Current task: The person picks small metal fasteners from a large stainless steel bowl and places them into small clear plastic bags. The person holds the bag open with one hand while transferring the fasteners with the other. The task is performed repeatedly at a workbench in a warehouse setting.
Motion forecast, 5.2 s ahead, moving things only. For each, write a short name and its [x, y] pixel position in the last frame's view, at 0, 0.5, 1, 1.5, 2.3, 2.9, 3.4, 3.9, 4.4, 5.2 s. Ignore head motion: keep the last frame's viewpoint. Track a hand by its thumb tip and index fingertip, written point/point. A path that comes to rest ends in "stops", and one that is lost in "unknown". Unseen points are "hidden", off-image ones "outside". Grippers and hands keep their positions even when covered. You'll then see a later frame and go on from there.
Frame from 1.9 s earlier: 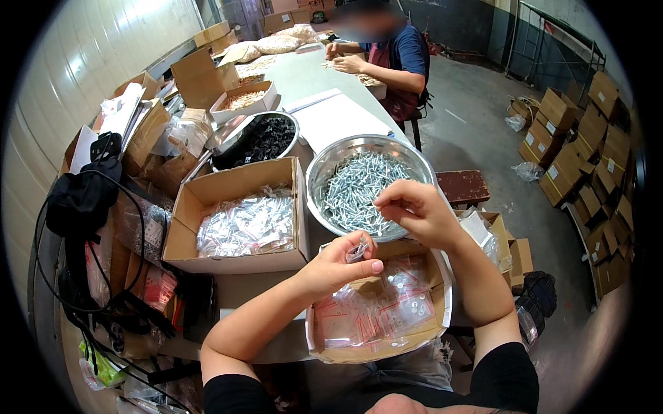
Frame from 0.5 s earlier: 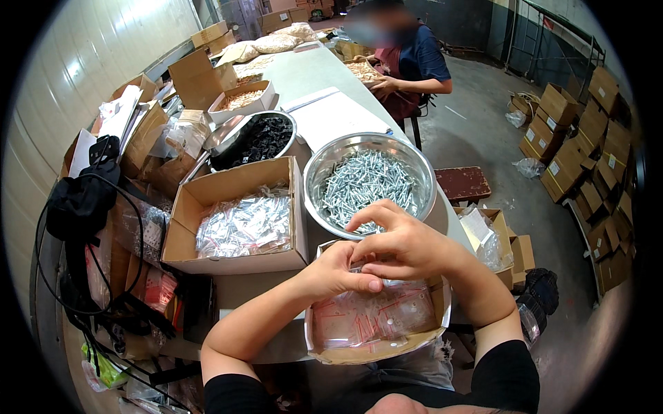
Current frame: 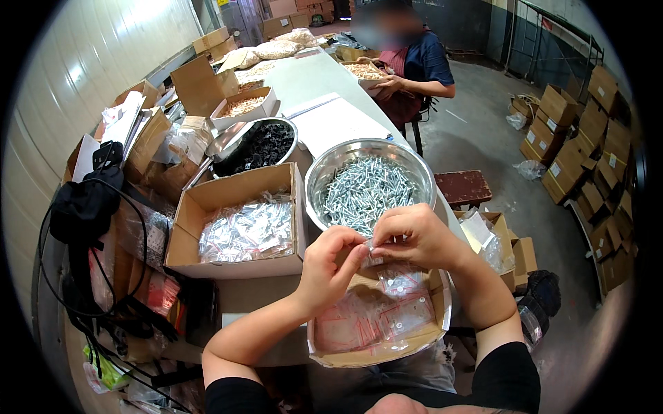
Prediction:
small clear zip bag: hidden hidden hidden hidden [370, 266] [362, 274] [356, 272] [355, 273] [359, 272] [367, 262]
pinch of silver screws: hidden hidden hidden [379, 233] [382, 211] [383, 216] [381, 229] [357, 270] [361, 268] [366, 265]
left hand: [364, 250]/[362, 241] [355, 251]/[350, 252] [365, 317]/[390, 307] [373, 310]/[394, 301] [362, 263]/[369, 256] [361, 264]/[362, 263] [371, 276]/[369, 270] [376, 288]/[381, 271] [374, 283]/[379, 262] [354, 247]/[354, 251]
right hand: [377, 253]/[380, 242] [374, 258]/[374, 248] [366, 248]/[382, 230] [384, 238]/[377, 231] [385, 213]/[377, 208] [387, 215]/[378, 211] [389, 233]/[378, 227] [369, 272]/[363, 266] [375, 276]/[365, 266] [373, 257]/[375, 253]

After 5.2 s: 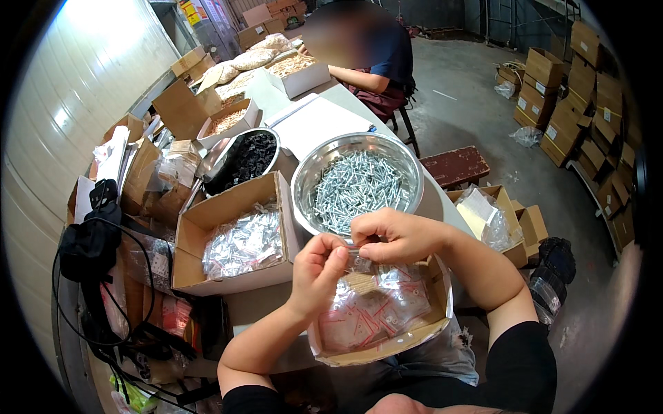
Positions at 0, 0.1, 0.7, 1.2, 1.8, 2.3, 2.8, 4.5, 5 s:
small clear zip bag: [358, 260] [345, 253] hidden hidden hidden hidden hidden hidden hidden
small clear zip bag: hidden hidden hidden hidden hidden [374, 298] [366, 271] [354, 269] [357, 266]
pinch of silver screws: [358, 263] [345, 256] hidden hidden hidden hidden hidden hidden hidden
pinch of silver screws: hidden hidden hidden [371, 224] [371, 210] [372, 211] [371, 210] [371, 220] [361, 253]
left hand: [343, 247]/[344, 250] [321, 240]/[322, 242] [375, 323]/[401, 311] [371, 309]/[394, 297] [376, 303]/[385, 284] [368, 301]/[370, 290] [362, 257]/[363, 261] [363, 267]/[365, 260] [369, 282]/[369, 270]
right hand: [363, 254]/[367, 250] [367, 247]/[370, 243] [369, 250]/[376, 236] [377, 227]/[369, 222] [374, 211]/[368, 208] [375, 211]/[370, 206] [376, 212]/[369, 206] [381, 222]/[370, 213] [378, 249]/[365, 246]

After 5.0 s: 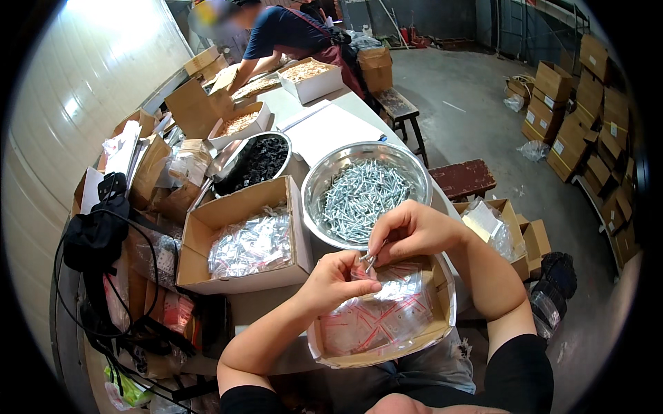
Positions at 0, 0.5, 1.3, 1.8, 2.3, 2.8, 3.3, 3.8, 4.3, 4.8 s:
small clear zip bag: [364, 272] [360, 278] [368, 244] [366, 259] [364, 262] [355, 253] [359, 268] [364, 269] [347, 251] [335, 255]
pinch of silver screws: [369, 260] [358, 277] hidden hidden hidden hidden hidden hidden hidden hidden
left hand: [374, 288]/[375, 277] [381, 288]/[384, 277] [370, 262]/[363, 232] [360, 256]/[359, 257] [353, 254]/[352, 256] [344, 253]/[339, 255] [350, 259]/[345, 257] [357, 263]/[352, 262] [333, 247]/[334, 248] [327, 249]/[323, 252]
right hand: [385, 256]/[373, 252] [374, 281]/[362, 274] [377, 258]/[381, 248] [372, 258]/[372, 247] [367, 257]/[368, 247] [369, 254]/[372, 244] [365, 266]/[367, 258] [365, 268]/[369, 261] [372, 244]/[369, 242] [363, 244]/[363, 234]

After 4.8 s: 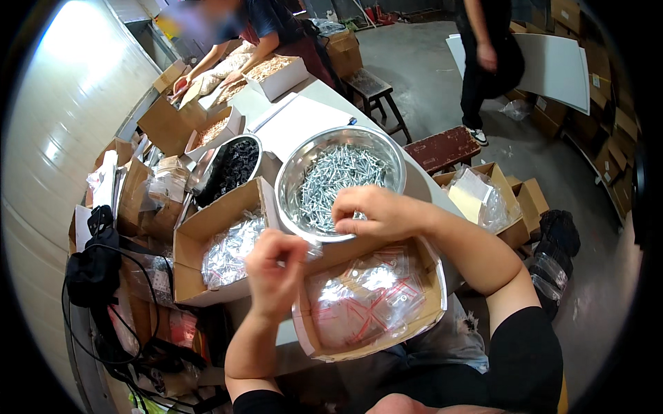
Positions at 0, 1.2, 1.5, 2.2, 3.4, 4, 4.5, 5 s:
small clear zip bag: hidden hidden [358, 275] [350, 266] [354, 273] [346, 266] [356, 272] [353, 276]
pinch of silver screws: hidden hidden [354, 225] [353, 198] [360, 198] [354, 245] [358, 264] [348, 274]
left hand: [304, 245]/[300, 249] [371, 297]/[374, 291] [358, 279]/[361, 268] [346, 257]/[351, 246] [353, 263]/[359, 251] [361, 274]/[352, 264] [363, 277]/[349, 261] [371, 288]/[367, 273]
right hand: [339, 234]/[340, 223] [358, 255]/[350, 232] [368, 230]/[350, 223] [357, 198]/[347, 195] [360, 195]/[355, 191] [359, 239]/[351, 235] [364, 258]/[359, 253] [346, 270]/[342, 261]

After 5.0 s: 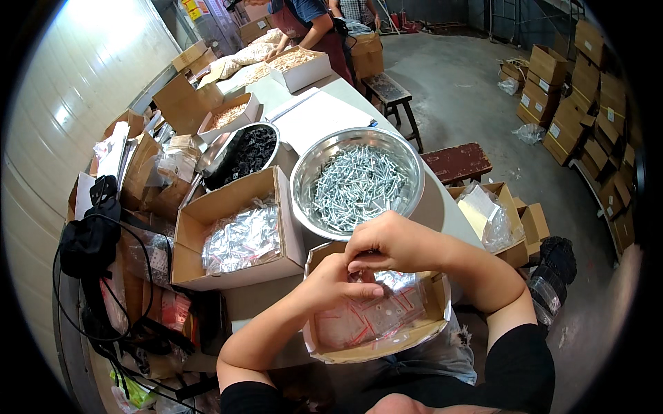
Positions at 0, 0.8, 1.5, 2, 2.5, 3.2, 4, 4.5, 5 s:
small clear zip bag: [360, 277] [355, 275] [350, 269] [352, 268] [353, 267] [357, 272] [353, 244] [350, 254] hidden
left hand: [377, 291]/[374, 276] [380, 286]/[381, 276] [377, 276]/[378, 255] [380, 282]/[380, 264] [380, 273]/[379, 257] [367, 287]/[374, 265] [347, 240]/[348, 240] [341, 238]/[347, 243] [316, 246]/[304, 232]
right hand: [357, 271]/[353, 260] [356, 264]/[348, 265] [355, 264]/[343, 263] [360, 280]/[347, 271] [361, 265]/[364, 258] [362, 276]/[354, 267] [360, 245]/[362, 233] [355, 247]/[364, 243] [361, 243]/[378, 224]

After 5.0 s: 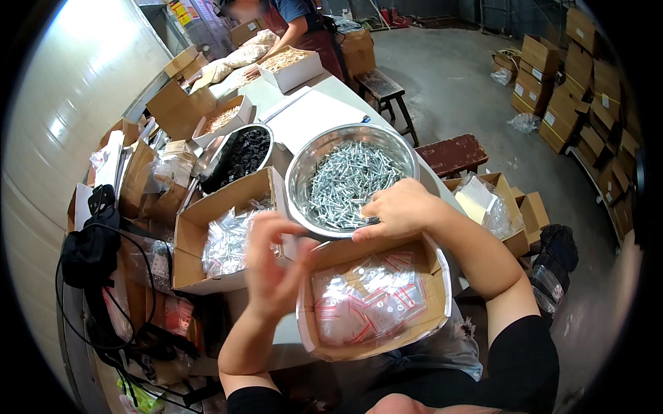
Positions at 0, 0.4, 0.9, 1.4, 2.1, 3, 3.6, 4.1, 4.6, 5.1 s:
small clear zip bag: hidden hidden hidden [378, 285] [364, 271] [353, 264] [345, 267] [344, 264] [342, 264] [351, 246]
pinch of silver screws: hidden [361, 228] [362, 192] [366, 196] [361, 197] [355, 242] [344, 264] hidden hidden hidden
left hand: [311, 244]/[297, 232] [374, 307]/[370, 288] [376, 299]/[375, 287] [377, 281]/[380, 271] [359, 254]/[357, 256] [367, 269]/[366, 261] [367, 267]/[375, 253] [323, 242]/[367, 245] [321, 244]/[363, 248] [343, 241]/[343, 239]
right hand: [357, 239]/[374, 219] [369, 239]/[351, 228] [370, 199]/[352, 181] [370, 196]/[363, 190] [364, 204]/[356, 194] [361, 242]/[352, 231] [362, 265]/[348, 259] [357, 265]/[332, 241] [357, 271]/[340, 258] [353, 243]/[358, 231]

